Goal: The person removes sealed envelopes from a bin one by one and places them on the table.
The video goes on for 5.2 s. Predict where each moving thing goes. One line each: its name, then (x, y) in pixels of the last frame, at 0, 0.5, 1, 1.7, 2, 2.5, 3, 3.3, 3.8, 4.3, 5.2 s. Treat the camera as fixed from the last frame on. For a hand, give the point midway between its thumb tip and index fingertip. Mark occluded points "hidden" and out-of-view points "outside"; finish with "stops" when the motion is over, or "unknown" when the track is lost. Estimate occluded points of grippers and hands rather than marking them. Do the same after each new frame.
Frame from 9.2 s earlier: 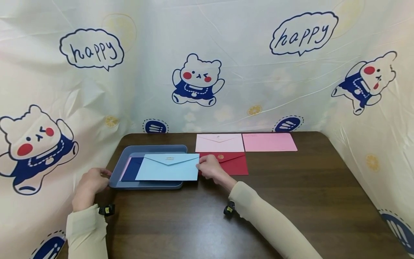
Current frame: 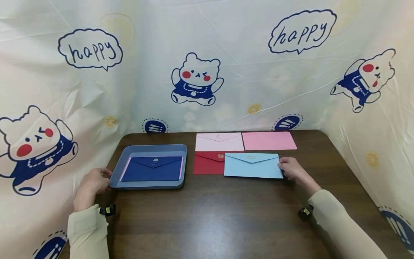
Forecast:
light blue envelope: (253, 165) (259, 166) (265, 166) (272, 165) (275, 165) stops
right hand: (272, 166) (279, 165) (286, 166) (293, 165) (296, 165) (297, 166) stops

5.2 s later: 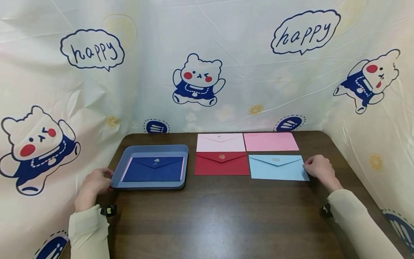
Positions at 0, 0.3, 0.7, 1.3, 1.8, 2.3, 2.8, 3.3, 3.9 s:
right hand: (301, 168) (302, 168) (303, 168) (298, 167) (286, 176) (283, 181) (283, 182) (283, 181) (282, 178)

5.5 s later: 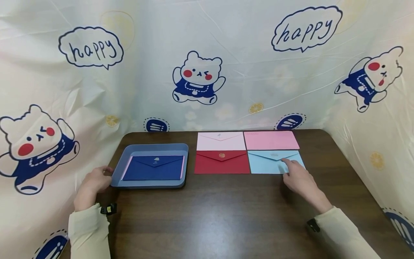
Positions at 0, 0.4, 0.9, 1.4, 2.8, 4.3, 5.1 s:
right hand: (278, 167) (269, 163) (246, 159) (226, 155) (173, 162) (166, 168) (168, 166)

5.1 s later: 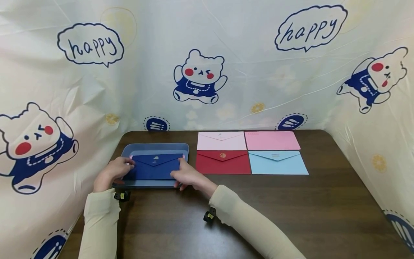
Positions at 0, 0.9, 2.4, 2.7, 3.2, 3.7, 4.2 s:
right hand: (168, 166) (169, 161) (170, 165) (171, 165) (176, 164) (179, 165) (181, 165)

